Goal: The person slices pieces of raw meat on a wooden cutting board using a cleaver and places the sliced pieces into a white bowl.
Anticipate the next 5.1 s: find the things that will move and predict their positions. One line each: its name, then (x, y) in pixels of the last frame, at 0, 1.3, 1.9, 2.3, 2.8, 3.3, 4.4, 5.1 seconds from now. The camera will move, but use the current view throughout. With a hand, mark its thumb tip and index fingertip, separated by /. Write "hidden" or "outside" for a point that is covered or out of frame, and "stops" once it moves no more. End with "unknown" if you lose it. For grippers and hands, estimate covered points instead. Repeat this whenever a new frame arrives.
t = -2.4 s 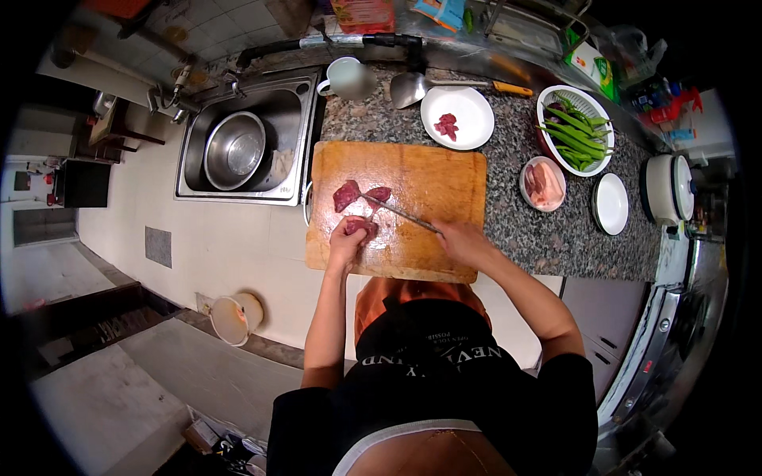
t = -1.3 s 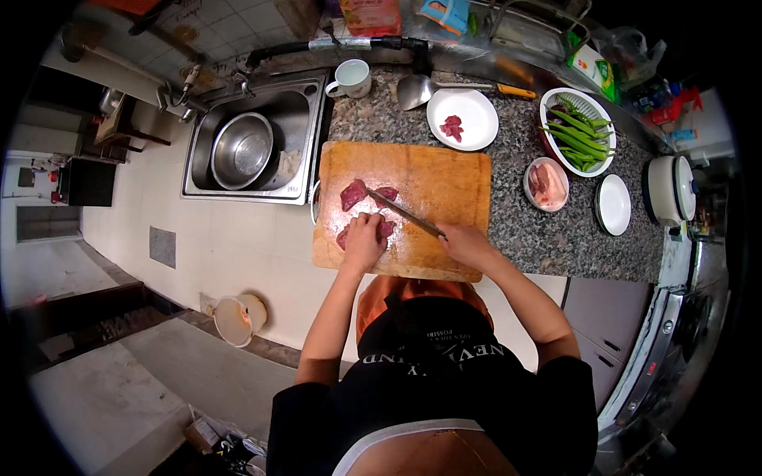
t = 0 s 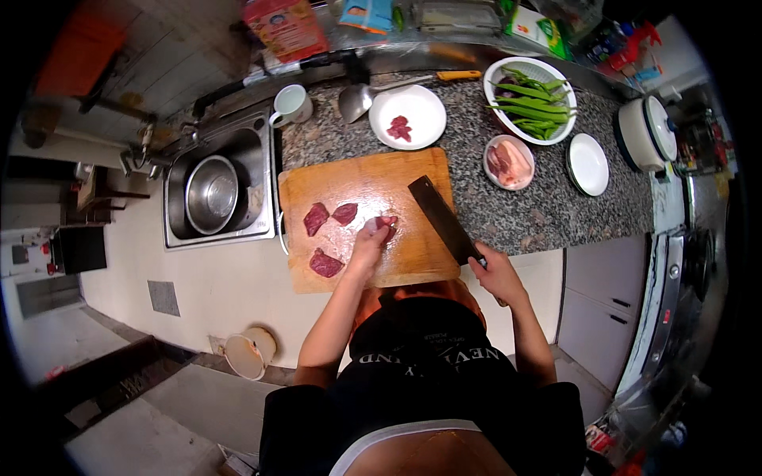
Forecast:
cleaver with wooden handle: (446, 224) (439, 237) (438, 236) (438, 234) (418, 233) (416, 235) (425, 239) (400, 224)
right hand: (471, 261)/(474, 256) (461, 266)/(462, 254) (459, 267)/(462, 255) (460, 266)/(461, 254) (459, 267)/(455, 255) (456, 267)/(450, 255) (466, 268)/(461, 259) (443, 250)/(437, 240)

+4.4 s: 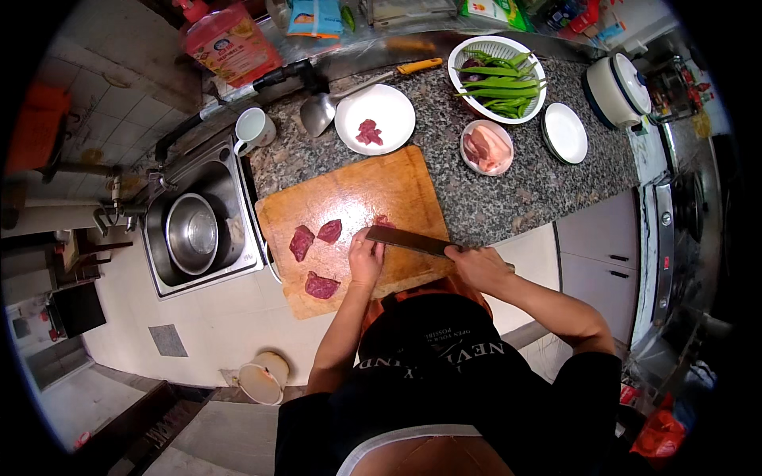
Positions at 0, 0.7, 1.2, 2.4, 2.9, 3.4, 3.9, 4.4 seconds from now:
cleaver with wooden handle: (416, 242) (387, 231) (407, 238) (405, 248) (407, 243) (406, 239) (394, 229) (421, 258)
left hand: (381, 240)/(380, 233) (383, 237)/(381, 232) (381, 238)/(380, 236) (383, 248)/(379, 240) (386, 245)/(383, 242) (380, 244)/(379, 238) (388, 257)/(386, 251) (382, 259)/(380, 251)
right hand: (462, 264)/(456, 255) (436, 249)/(428, 240) (450, 258)/(442, 249) (448, 270)/(446, 264) (447, 260)/(440, 250) (452, 260)/(443, 248) (439, 252)/(432, 243) (468, 272)/(463, 267)

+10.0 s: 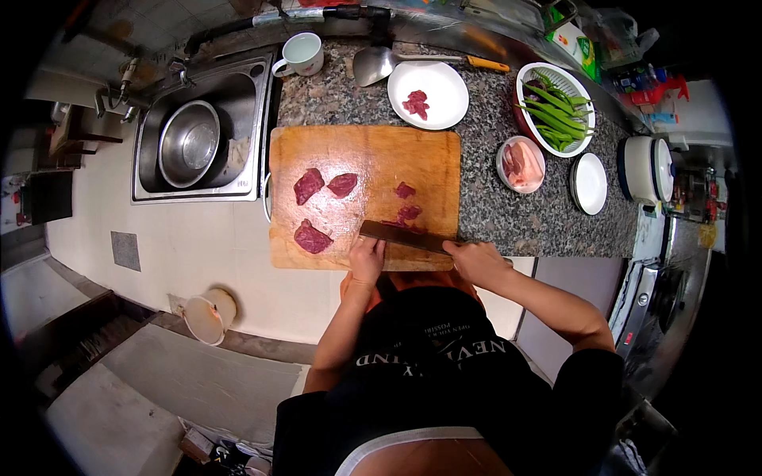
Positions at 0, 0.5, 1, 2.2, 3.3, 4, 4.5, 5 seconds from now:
cleaver with wooden handle: (411, 238) (405, 228) (412, 236) (395, 230) (411, 230) (375, 234) (412, 235) (380, 228)
right hand: (457, 257)/(446, 248) (457, 244)/(451, 234) (465, 246)/(457, 240) (450, 238)/(440, 230) (461, 240)/(456, 233) (429, 239)/(419, 231) (456, 240)/(449, 233) (427, 237)/(420, 229)

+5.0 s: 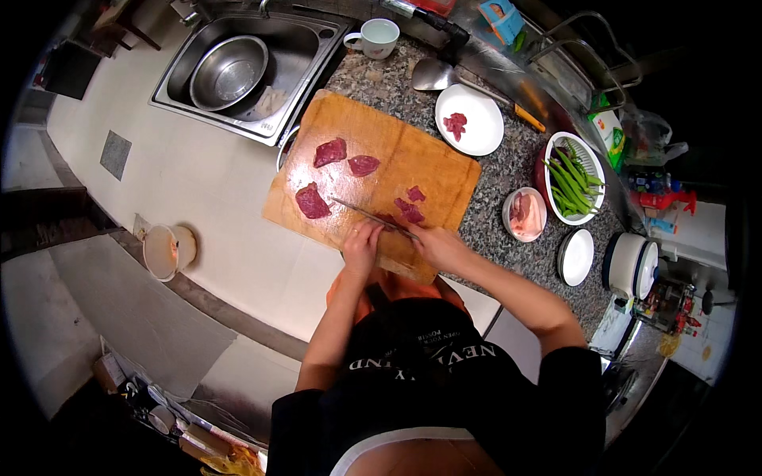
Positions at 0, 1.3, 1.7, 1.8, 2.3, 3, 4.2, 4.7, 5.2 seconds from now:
cleaver with wooden handle: (379, 220) (413, 224) (407, 235) (402, 238) (403, 241) (379, 206) (390, 217) (371, 200) (380, 194)
red raw meat piece: (389, 223) (392, 220) (397, 216) (401, 215) (406, 212) (407, 211) (405, 214) (403, 210) (410, 207)
right hand: (419, 245)/(415, 236) (448, 251)/(447, 244) (445, 268)/(443, 257) (441, 275)/(439, 265) (437, 279)/(436, 267) (421, 241)/(413, 228) (432, 245)/(423, 233) (407, 231)/(399, 220) (415, 225)/(411, 216)

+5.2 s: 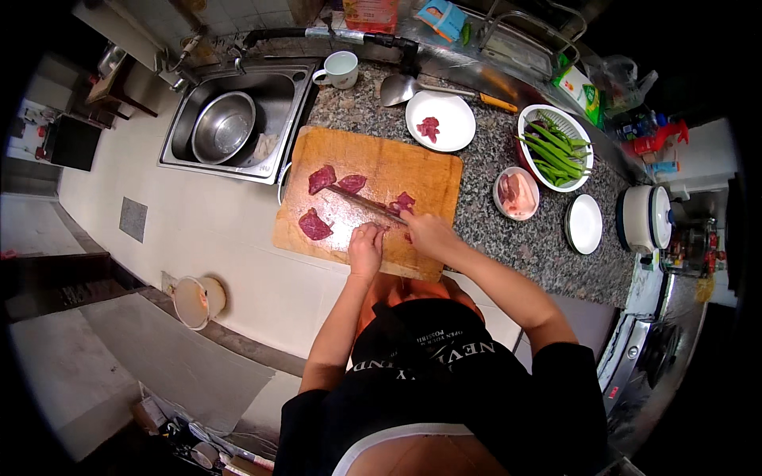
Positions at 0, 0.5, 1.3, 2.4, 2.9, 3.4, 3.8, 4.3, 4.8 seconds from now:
cleaver with wooden handle: (371, 207) (378, 228) (446, 228) (448, 193) (491, 170) (490, 200) (479, 212) (467, 225) (466, 246)
red raw meat piece: (396, 211) (393, 214) (392, 212) (412, 149) (420, 129) (429, 124) stops
small scrap of raw meat: (408, 237) (408, 237) (408, 237) (408, 237) (408, 237) (408, 237) (417, 237) (402, 205) (441, 129)
left hand: (381, 232)/(380, 231) (354, 215)/(369, 211) (383, 227)/(377, 202) (426, 158)/(421, 138) (416, 134)/(422, 120) (429, 124)/(436, 116) (402, 237)/(399, 227) (382, 212)/(382, 210) (428, 132)/(425, 127)
right hand: (409, 229)/(405, 221) (423, 254)/(422, 245) (448, 263)/(448, 262) (453, 230)/(450, 229) (489, 205)/(488, 207) (486, 242)/(485, 245) (478, 254)/(474, 254) (468, 266)/(463, 262) (466, 290)/(461, 284)

